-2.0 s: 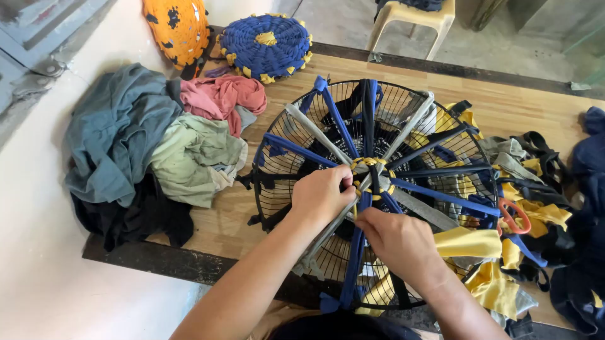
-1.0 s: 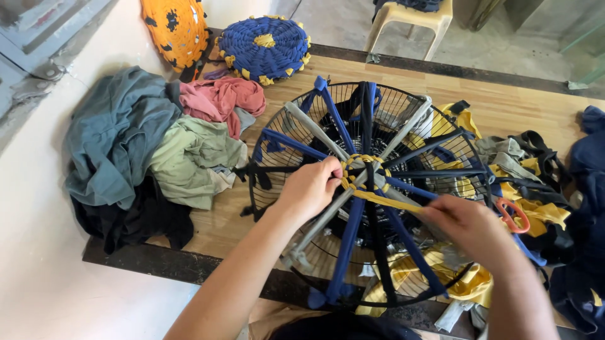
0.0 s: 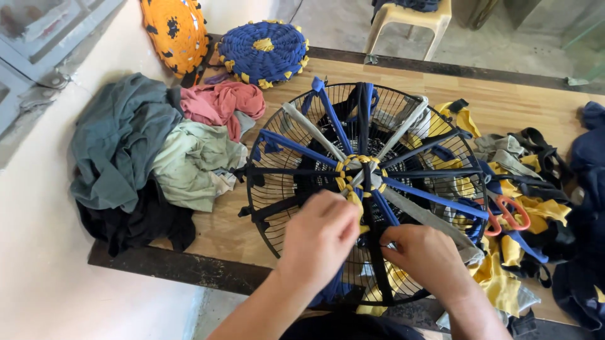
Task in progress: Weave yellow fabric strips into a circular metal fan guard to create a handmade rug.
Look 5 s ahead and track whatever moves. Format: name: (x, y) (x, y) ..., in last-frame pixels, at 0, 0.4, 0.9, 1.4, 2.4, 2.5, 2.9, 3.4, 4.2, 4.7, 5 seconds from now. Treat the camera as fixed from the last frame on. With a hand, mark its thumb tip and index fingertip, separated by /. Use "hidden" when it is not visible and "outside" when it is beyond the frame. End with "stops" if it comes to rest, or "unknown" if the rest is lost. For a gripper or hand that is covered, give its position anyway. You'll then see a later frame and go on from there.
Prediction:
round wire fan guard with fabric spokes: (363, 177) (363, 176) (363, 173) (360, 175) (360, 179) (359, 179) (361, 179) (344, 174) (346, 178) stops
long yellow fabric strip: (355, 203) (356, 205) (357, 229) (439, 191) (447, 209) (454, 213) (462, 219) (427, 194) (356, 221) (394, 229) (429, 200)
left hand: (355, 218)/(357, 210) (363, 253)/(370, 240) (358, 237)/(350, 206) (316, 231)/(331, 212) (335, 210)/(343, 188) (334, 211)/(344, 190) (331, 213)/(345, 197) (300, 196)/(321, 184) (345, 250)/(348, 251) (326, 239)/(323, 215) (307, 242)/(312, 236)
right hand: (379, 249)/(382, 238) (388, 255)/(393, 246) (380, 243)/(377, 240) (458, 176)/(451, 182) (369, 207)/(382, 205) (374, 200)/(388, 201) (380, 192)/(393, 195) (466, 199)/(465, 200) (374, 267)/(368, 244) (419, 239)/(417, 230) (455, 200)/(462, 194)

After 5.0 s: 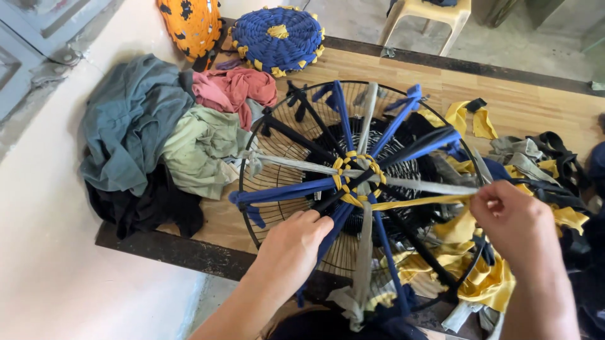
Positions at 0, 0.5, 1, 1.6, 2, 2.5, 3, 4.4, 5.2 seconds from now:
round wire fan guard with fabric spokes: (360, 178) (360, 177) (361, 178) (350, 171) (348, 171) (353, 168) (351, 170) (364, 182) (363, 182)
long yellow fabric strip: (444, 200) (437, 192) (450, 201) (402, 196) (436, 199) (372, 228) (361, 231) (437, 206) (380, 200)
left hand: (318, 236)/(324, 231) (343, 205)/(349, 201) (341, 209)/(340, 193) (331, 198)/(328, 185) (317, 218)/(320, 195) (367, 236)/(365, 229) (343, 263)/(359, 257) (344, 209)/(340, 188) (340, 196)/(332, 190)
right hand: (473, 202)/(480, 196) (365, 218)/(365, 196) (375, 197)/(387, 195) (415, 201)/(421, 200) (494, 207)/(489, 203) (396, 218)/(383, 217) (370, 253)/(374, 249) (361, 219)/(368, 205) (383, 199)/(395, 202)

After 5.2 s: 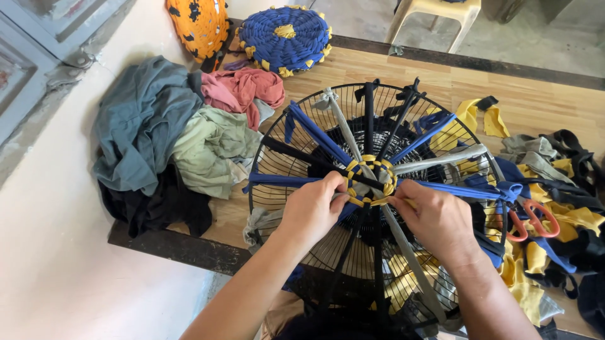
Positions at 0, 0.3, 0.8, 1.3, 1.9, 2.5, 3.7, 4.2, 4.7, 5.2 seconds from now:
long yellow fabric strip: (388, 200) (389, 198) (444, 206) (391, 243) (409, 223) (412, 196) (362, 221) (407, 197) (396, 222) (384, 224)
left hand: (347, 197)/(339, 191) (344, 195)/(339, 191) (320, 210)/(322, 194) (379, 254)/(382, 246) (345, 265)/(357, 231) (306, 241)/(325, 223) (375, 263)/(380, 263) (351, 261)/(359, 218) (291, 218)/(311, 206) (397, 269)/(398, 231)
right hand: (391, 199)/(403, 202) (393, 197)/(407, 199) (492, 198)/(503, 202) (403, 240)/(399, 236) (432, 230)/(428, 214) (442, 198)/(439, 188) (386, 267)/(370, 248) (425, 194)/(427, 189) (412, 223)/(413, 217) (395, 241)/(396, 238)

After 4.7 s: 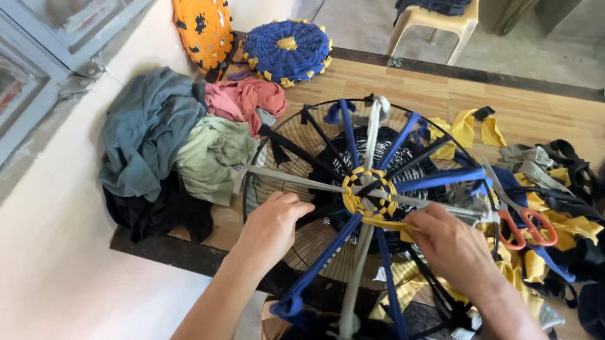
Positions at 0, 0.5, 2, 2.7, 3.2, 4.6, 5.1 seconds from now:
round wire fan guard with fabric spokes: (370, 193) (370, 185) (363, 186) (364, 187) (361, 187) (350, 184) (352, 188)
long yellow fabric strip: (393, 225) (381, 227) (396, 215) (387, 232) (366, 229) (378, 219) (367, 224)
left hand: (289, 219)/(310, 208) (394, 271)/(395, 234) (307, 236)/(320, 227) (387, 240)/(377, 236) (366, 283)/(385, 256) (324, 243)/(325, 239) (317, 230)/(341, 207)
right hand: (410, 226)/(410, 220) (392, 244)/(393, 240) (420, 217)/(414, 206) (411, 236)/(408, 229) (382, 265)/(363, 243) (399, 226)/(408, 214) (376, 223)/(384, 222)

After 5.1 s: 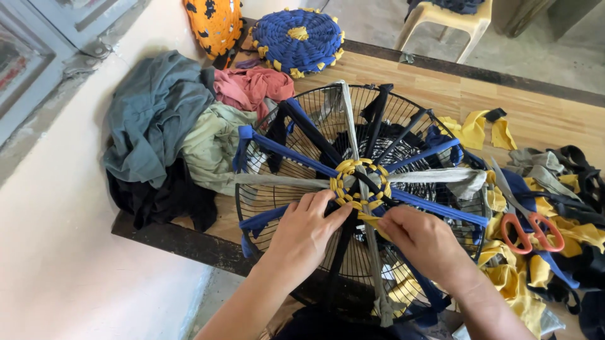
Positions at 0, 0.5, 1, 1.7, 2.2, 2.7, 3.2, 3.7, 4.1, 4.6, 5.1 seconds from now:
round wire fan guard with fabric spokes: (360, 185) (360, 185) (361, 183) (359, 180) (355, 183) (357, 184) (359, 182) (359, 190) (359, 192) (354, 193) (353, 195)
long yellow fabric strip: (373, 222) (377, 218) (375, 218) (385, 209) (389, 218) (372, 207) (370, 207) (360, 219) (358, 224) (350, 224) (340, 224)
left hand: (323, 226)/(348, 204) (323, 226)/(343, 206) (320, 223)/(341, 203) (298, 224)/(329, 202) (379, 232)/(380, 221) (363, 237)/(358, 239) (381, 294)/(370, 281) (311, 258)/(301, 257) (326, 206)/(339, 199) (324, 205)/(324, 207) (321, 210)/(334, 203)
right hand: (382, 221)/(390, 221) (384, 207)/(397, 217) (387, 223)/(397, 223) (408, 215)/(417, 216) (398, 228)/(399, 218) (392, 251)/(380, 228) (397, 208)/(398, 205) (380, 231)/(383, 228) (371, 237)/(370, 234) (369, 237)/(368, 232) (361, 251)/(357, 244)

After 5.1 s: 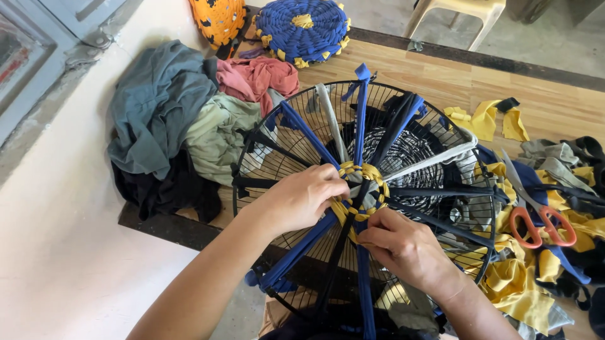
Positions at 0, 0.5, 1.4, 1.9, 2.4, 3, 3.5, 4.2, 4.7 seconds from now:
round wire fan guard with fabric spokes: (361, 191) (362, 190) (357, 191) (365, 190) (367, 186) (364, 187) (369, 191) (374, 187) (371, 180)
long yellow fabric strip: (348, 219) (347, 218) (330, 211) (339, 226) (371, 226) (368, 222) (377, 227) (400, 211) (399, 203)
left hand: (329, 205)/(341, 198) (329, 203)/(337, 200) (316, 238)/(328, 234) (330, 248)/(349, 226) (335, 233)/(343, 211) (337, 230)/(347, 214) (339, 233)/(330, 230) (387, 213)/(401, 199) (403, 193)/(404, 188)
right hand: (368, 247)/(364, 240) (370, 246)/(365, 236) (359, 249)/(352, 236) (353, 239)/(363, 231) (386, 228)/(377, 215) (363, 227)/(376, 206) (392, 234)/(411, 238) (415, 215)/(419, 208) (448, 197)/(443, 181)

